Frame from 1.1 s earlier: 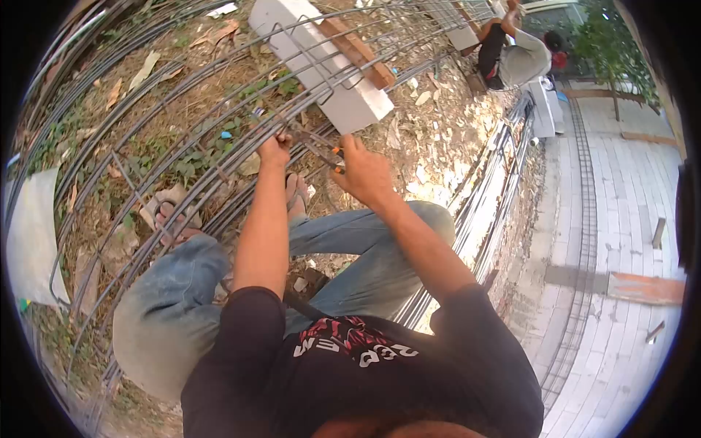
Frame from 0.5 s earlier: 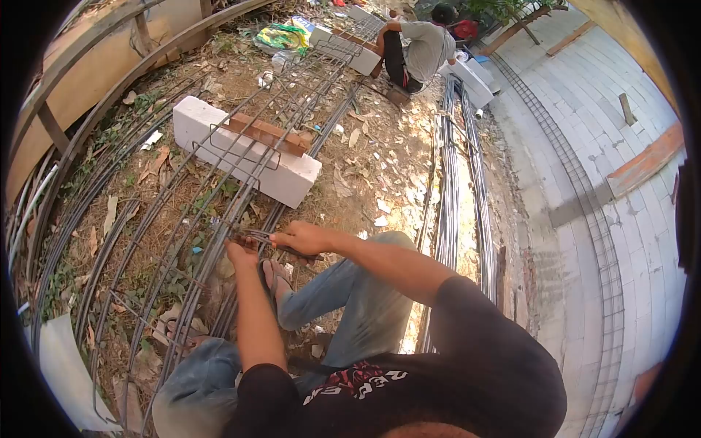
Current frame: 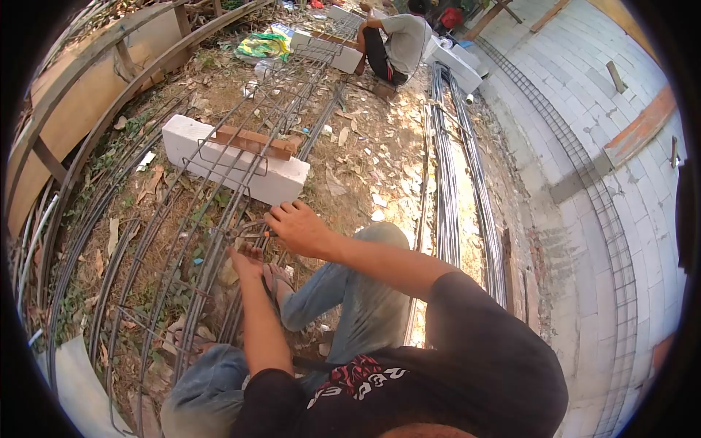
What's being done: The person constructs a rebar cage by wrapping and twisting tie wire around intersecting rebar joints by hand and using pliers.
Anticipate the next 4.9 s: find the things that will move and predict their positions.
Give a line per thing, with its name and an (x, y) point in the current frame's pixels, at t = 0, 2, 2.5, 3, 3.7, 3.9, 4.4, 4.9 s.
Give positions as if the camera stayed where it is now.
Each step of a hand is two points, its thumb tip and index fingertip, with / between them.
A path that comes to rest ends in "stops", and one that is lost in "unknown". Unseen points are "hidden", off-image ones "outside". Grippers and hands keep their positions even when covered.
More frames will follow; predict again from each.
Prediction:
metal pliers with orange grips: (254, 231) hidden hidden hidden (397, 211) (401, 209) (408, 218) (407, 220)
bundle of tie wire: hidden hidden hidden hidden (363, 198) (375, 188) (377, 212) (379, 224)

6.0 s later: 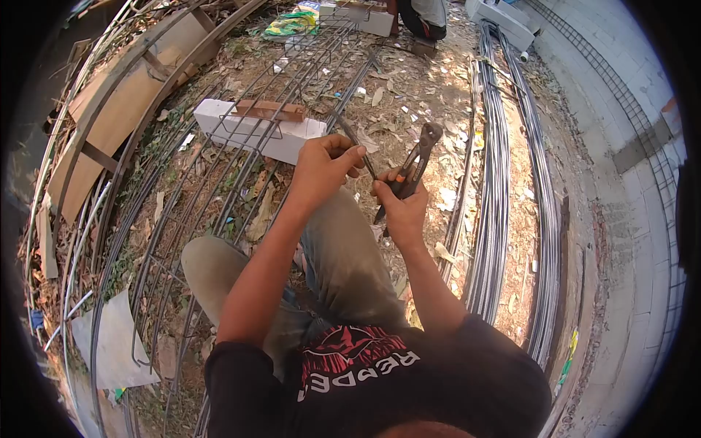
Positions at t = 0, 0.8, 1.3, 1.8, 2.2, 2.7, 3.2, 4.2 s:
metal pliers with orange grips: (415, 166) (390, 171) (393, 195) (474, 182) (502, 158) (400, 130) (379, 148) hidden
bundle of tie wire: (367, 162) (347, 162) (349, 186) (437, 165) (489, 199) (389, 118) (376, 131) hidden
strand of tie wire: hidden hidden (250, 144) (134, 117) (81, 194) (114, 138) (170, 93) (304, 125)
left hand: (364, 146)/(359, 157) (331, 146)/(331, 160) (196, 97)/(207, 104) (97, 126)/(103, 120) (65, 201)/(66, 195) (81, 168)/(84, 162) (157, 87)/(165, 90) (240, 149)/(235, 156)
right hand: (377, 183)/(389, 179) (365, 188)/(373, 189) (383, 216)/(390, 209) (457, 203)/(462, 201) (487, 165)/(489, 172) (395, 145)/(402, 145) (366, 149)/(378, 141) (383, 116)/(373, 108)

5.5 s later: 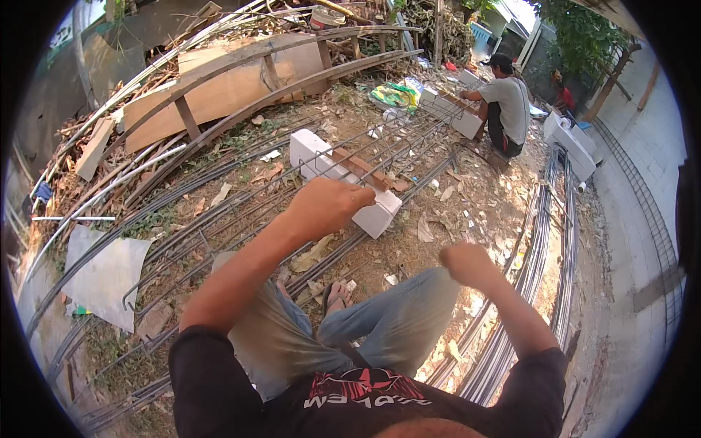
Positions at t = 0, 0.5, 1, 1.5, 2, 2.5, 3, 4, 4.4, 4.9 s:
strand of tie wire: (407, 224) (369, 258) (396, 249) (444, 164) (394, 225) (411, 228) (393, 226) (379, 248) (379, 240) (376, 262)
left hand: (354, 208)/(361, 203) (312, 181)/(308, 176) (318, 142)/(295, 147) (371, 129)/(363, 168) (342, 170)/(367, 181) (369, 195)/(366, 228) (373, 188)/(369, 226) (344, 212)/(347, 242) (346, 212)/(346, 245) (324, 199)/(330, 232)
right hand: (443, 260)/(454, 267) (435, 347)/(429, 345) (473, 321)/(467, 324) (478, 207)/(500, 191) (410, 252)/(408, 248) (432, 260)/(433, 248) (407, 249)/(405, 255) (398, 263)/(405, 261) (403, 248)/(403, 243) (404, 274)/(393, 279)

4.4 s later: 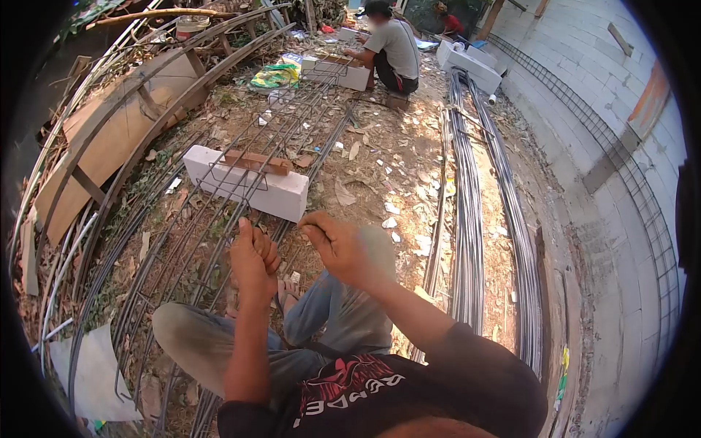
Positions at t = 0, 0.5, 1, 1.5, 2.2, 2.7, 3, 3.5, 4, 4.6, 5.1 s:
strand of tie wire: (280, 232) (285, 256) (302, 261) (302, 299) (324, 202) (328, 290) (357, 239) (274, 267) (292, 281) (285, 246) (277, 269)
left hand: (238, 218)/(252, 251) (212, 215)/(229, 246) (279, 228)/(278, 263) (246, 226)/(259, 235) (257, 237)/(253, 238) (281, 260)/(283, 256) (156, 204)/(150, 199) (229, 249)/(239, 232) (230, 236)/(254, 261) (223, 220)/(246, 259) (237, 183)/(253, 225)
right hand: (305, 231)/(304, 225) (315, 258)/(309, 266) (312, 261)/(314, 256) (356, 361)/(351, 357) (370, 188)/(368, 183) (366, 301)/(365, 302) (424, 250)/(417, 248) (293, 284)/(285, 266) (321, 290)/(314, 274) (301, 256)/(306, 255) (289, 306)/(295, 301)

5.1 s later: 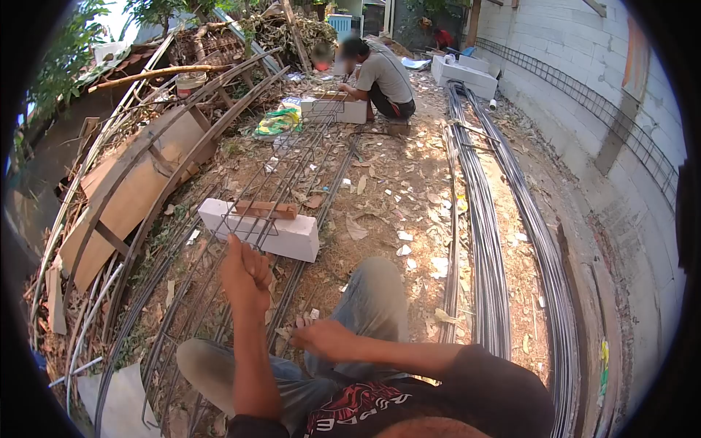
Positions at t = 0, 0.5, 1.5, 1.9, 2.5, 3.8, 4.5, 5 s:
strand of tie wire: (276, 307) (303, 304) (332, 285) (285, 267) (285, 288) (260, 249) (252, 238) (250, 244)
left hand: (229, 236)/(246, 270) (267, 225)/(280, 262) (320, 313)/(322, 317) (272, 269)/(268, 274) (255, 243)/(249, 239) (254, 242)/(254, 249) stops
right hand: (294, 339)/(301, 335) (331, 332)/(330, 332) (356, 266)/(361, 254) (300, 263)/(298, 264) (292, 265)/(291, 268) (266, 249)/(268, 252) (250, 232)/(249, 229) (235, 222)/(230, 214)

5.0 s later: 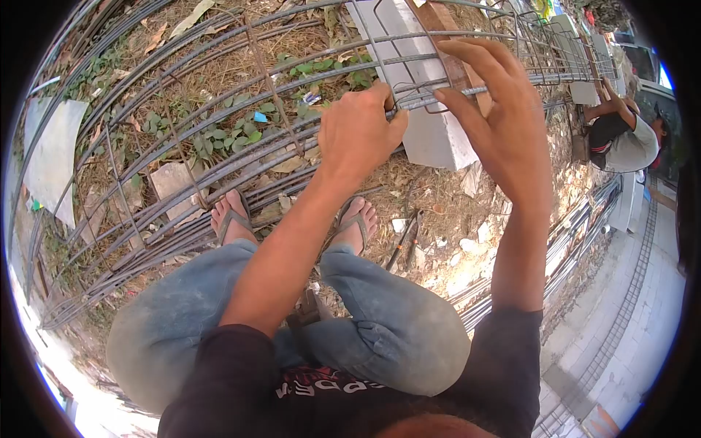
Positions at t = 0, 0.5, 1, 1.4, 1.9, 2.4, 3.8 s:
strand of tie wire: (392, 104) (397, 108) (396, 109) (403, 122) (393, 128) (387, 172) (375, 194)
left hand: (404, 116)/(383, 113) (402, 115)/(382, 113) (406, 112)/(383, 105) (404, 114)/(383, 111) (405, 115)/(385, 111) (405, 113)/(381, 111) (398, 116)/(372, 100)
right hand: (445, 84)/(456, 53) (394, 120)/(407, 81) (393, 118)/(403, 82) (409, 145)/(413, 130) (381, 145)/(385, 142) (387, 221)/(392, 216) (376, 269)/(384, 255)

